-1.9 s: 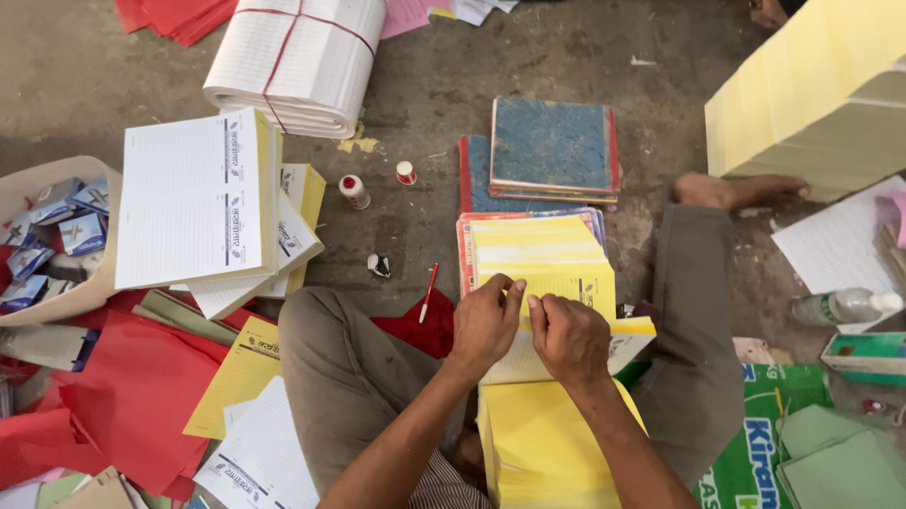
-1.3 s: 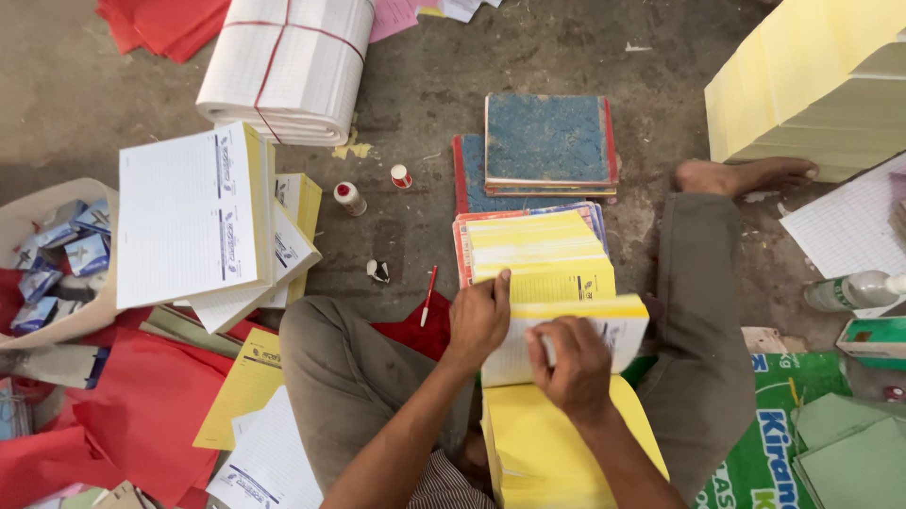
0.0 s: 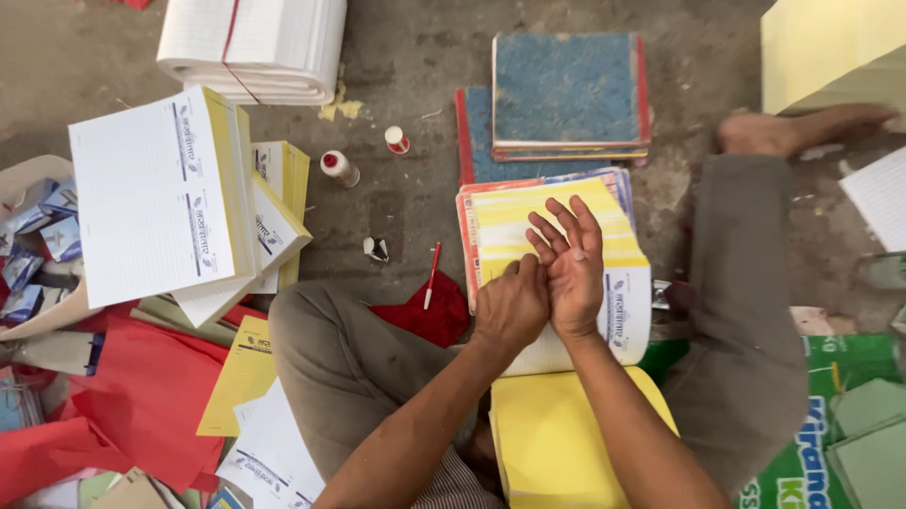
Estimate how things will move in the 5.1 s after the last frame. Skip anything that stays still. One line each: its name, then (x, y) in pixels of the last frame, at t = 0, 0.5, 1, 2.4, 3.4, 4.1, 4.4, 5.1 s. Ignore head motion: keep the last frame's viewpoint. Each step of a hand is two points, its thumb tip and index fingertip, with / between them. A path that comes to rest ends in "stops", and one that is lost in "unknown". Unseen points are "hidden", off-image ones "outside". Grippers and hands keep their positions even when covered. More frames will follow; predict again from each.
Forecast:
stack of yellow and white printed forms: (569, 332) (555, 344) (554, 347) (573, 341) (567, 325) (542, 369) (564, 346) (559, 343)
left hand: (541, 271)/(533, 279) (534, 275)/(519, 255) (483, 297)/(467, 276) (535, 252)/(522, 274) (526, 240)/(522, 192) (494, 273)/(475, 245) (511, 294)/(480, 247) (520, 340)/(516, 320)
right hand: (575, 247)/(575, 197) (552, 235)/(521, 211) (567, 384)/(548, 364) (569, 395)/(553, 374) (553, 380)/(535, 360) (560, 387)/(541, 367) (579, 384)/(558, 363) (567, 348)/(530, 295)

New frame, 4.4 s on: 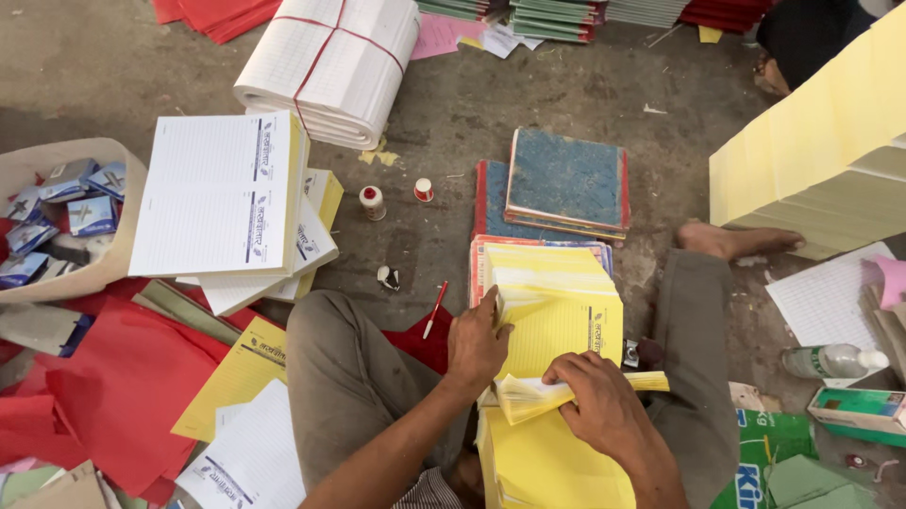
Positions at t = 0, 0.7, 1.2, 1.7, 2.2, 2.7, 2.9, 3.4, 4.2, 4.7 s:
stack of yellow and white printed forms: (558, 375) (555, 371) (564, 374) (568, 371) (574, 370) (574, 360) (576, 351) (572, 359) (557, 375) (568, 370)
left hand: (515, 331)/(494, 289) (522, 365)/(518, 351) (508, 307)/(496, 279) (533, 281)/(513, 285) (543, 292)/(528, 315) (545, 295)/(532, 308) (548, 284)/(532, 252) (552, 297)/(543, 263) (531, 283)/(508, 264) (523, 328)/(500, 289)
right hand: (570, 404)/(555, 383) (561, 375)/(536, 326) (561, 412)/(544, 384) (565, 415)/(552, 391) (564, 418)/(552, 392) (562, 416)/(545, 386) (559, 416)/(543, 390) (555, 431)/(533, 397) (553, 421)/(535, 393) (568, 416)/(548, 382)

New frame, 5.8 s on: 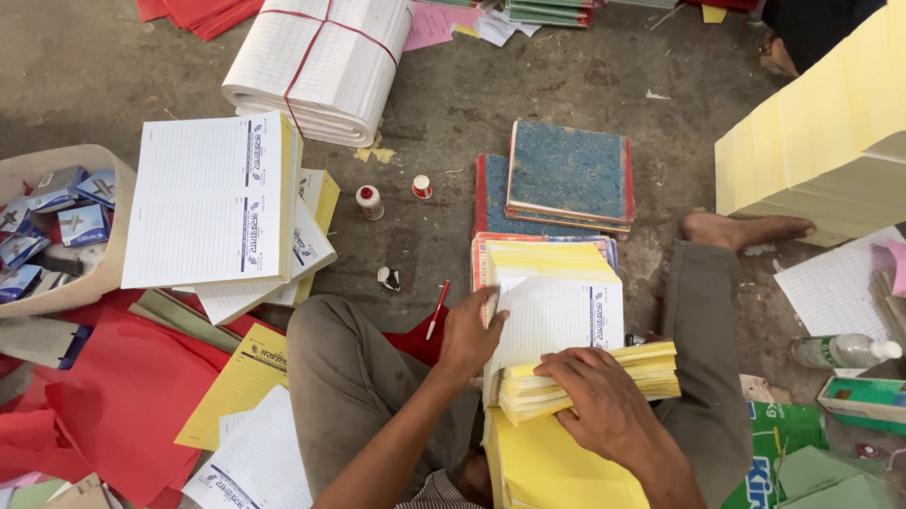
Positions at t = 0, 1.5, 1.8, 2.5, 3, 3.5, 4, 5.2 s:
stack of yellow and white printed forms: (558, 365) (554, 366) (550, 363) (557, 367) (561, 372) (542, 350) (561, 363) (559, 367)
left hand: (508, 315)/(496, 290) (501, 295)/(483, 264) (512, 283)/(499, 262) (543, 287)/(530, 308) (546, 272)/(536, 270) (527, 275)/(514, 277) (490, 296)/(479, 276) (572, 331)/(543, 269)
right hand: (562, 414)/(539, 368) (558, 410)/(543, 373) (561, 411)/(545, 375) (566, 414)/(549, 377) (564, 419)/(546, 389) (553, 399)/(533, 367) (636, 295)/(634, 293) (639, 346)/(655, 325)

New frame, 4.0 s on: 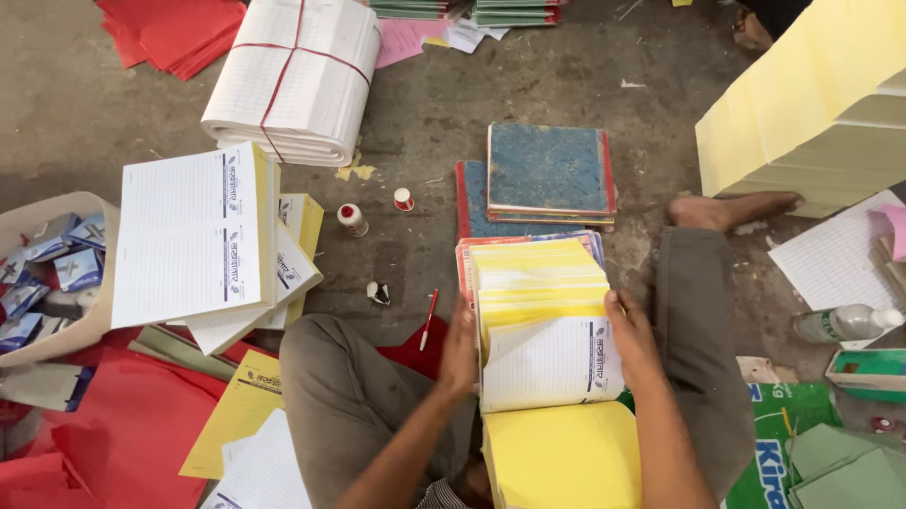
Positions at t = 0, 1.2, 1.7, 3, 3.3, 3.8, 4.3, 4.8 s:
stack of yellow and white printed forms: (551, 368) (547, 373) (554, 370) (554, 370) (554, 370) (554, 370) (564, 385) (560, 380)
metal numbering stamp with dark handle: hidden (633, 335) (636, 326) (570, 369) (568, 370) (563, 336) (619, 362) (603, 349)
left hand: (467, 309)/(457, 289) (549, 337)/(516, 277) (442, 327)/(434, 322) (437, 220)/(436, 185) (440, 221)/(440, 184) (402, 258)/(391, 249) (504, 400)/(486, 411) (499, 364)/(512, 339)
right hand: (613, 294)/(614, 291) (626, 344)/(640, 321) (650, 330)/(657, 321) (573, 386)/(571, 381) (571, 388)/(569, 382) (563, 354)/(563, 338) (635, 363)/(641, 352) (615, 347)/(617, 334)

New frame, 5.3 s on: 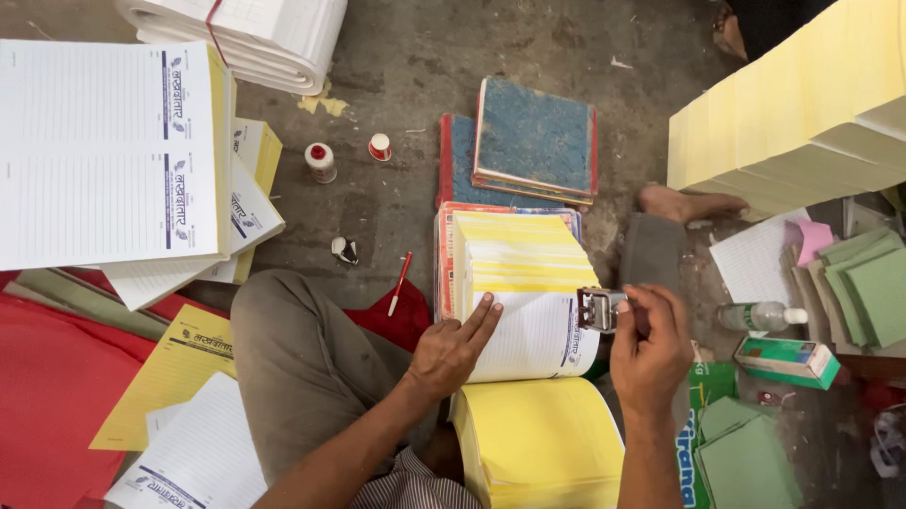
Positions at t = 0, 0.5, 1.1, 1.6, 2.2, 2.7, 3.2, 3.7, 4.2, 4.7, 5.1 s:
metal numbering stamp with dark handle: (602, 310) (575, 311) (607, 314) (576, 311) (590, 314) (644, 333) (613, 318) (591, 315) (592, 314) (594, 311) (583, 321)
left hand: (468, 337)/(493, 308) (472, 338)/(495, 306) (507, 425)/(526, 413) (472, 334)/(496, 308) (506, 350)/(516, 321) (496, 337)/(509, 312) (520, 416)/(531, 392) (491, 340)/(507, 322) (485, 331)/(501, 315) (488, 337)/(509, 319) (497, 332)/(507, 314)
right hand: (627, 306)/(631, 293) (588, 299)/(593, 281) (636, 302)/(638, 289) (598, 296)/(599, 275) (613, 304)/(613, 285) (679, 320)/(687, 308) (640, 298)/(644, 282) (612, 302)/(610, 286) (615, 303)/(615, 286) (622, 305)/(621, 288) (602, 310)/(598, 290)

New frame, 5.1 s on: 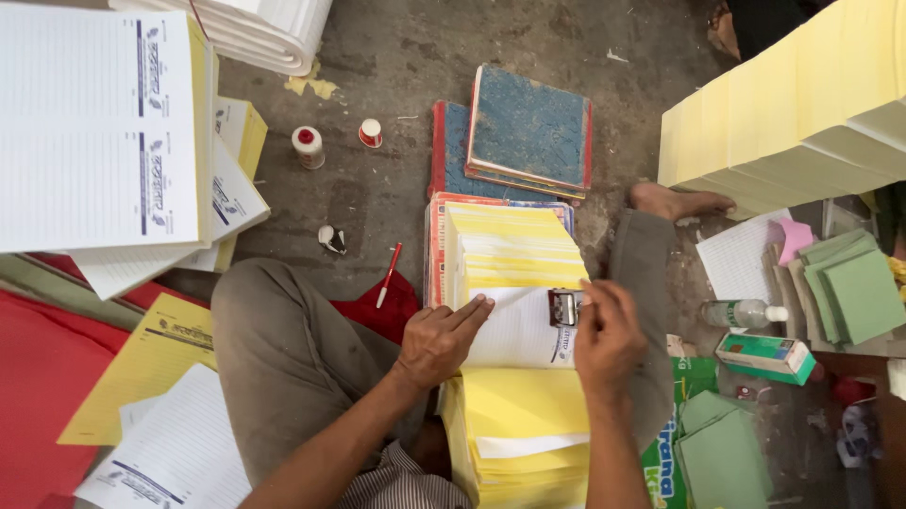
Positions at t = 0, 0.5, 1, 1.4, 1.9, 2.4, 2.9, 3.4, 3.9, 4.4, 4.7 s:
metal numbering stamp with dark handle: (568, 307) (572, 303) (594, 293) (564, 304) (566, 303) (570, 304) (577, 299) (577, 298) (580, 294) (585, 294) (564, 304)
left hand: (480, 316)/(490, 298) (466, 318)/(486, 294) (487, 370)/(512, 348) (470, 318)/(487, 298) (474, 316)/(489, 291) (475, 311)/(489, 291) (477, 313)/(491, 293) (474, 316)/(489, 297) (469, 321)/(490, 298) (473, 323)/(492, 306) (482, 322)/(490, 293)
right hand: (587, 295)/(584, 275) (594, 290)/(590, 272) (625, 281)/(627, 263) (585, 291)/(584, 273) (587, 290)/(585, 270) (593, 290)/(589, 272) (600, 289)/(596, 273) (602, 293)/(599, 274) (609, 289)/(608, 269) (614, 291)/(614, 273) (591, 288)/(585, 268)

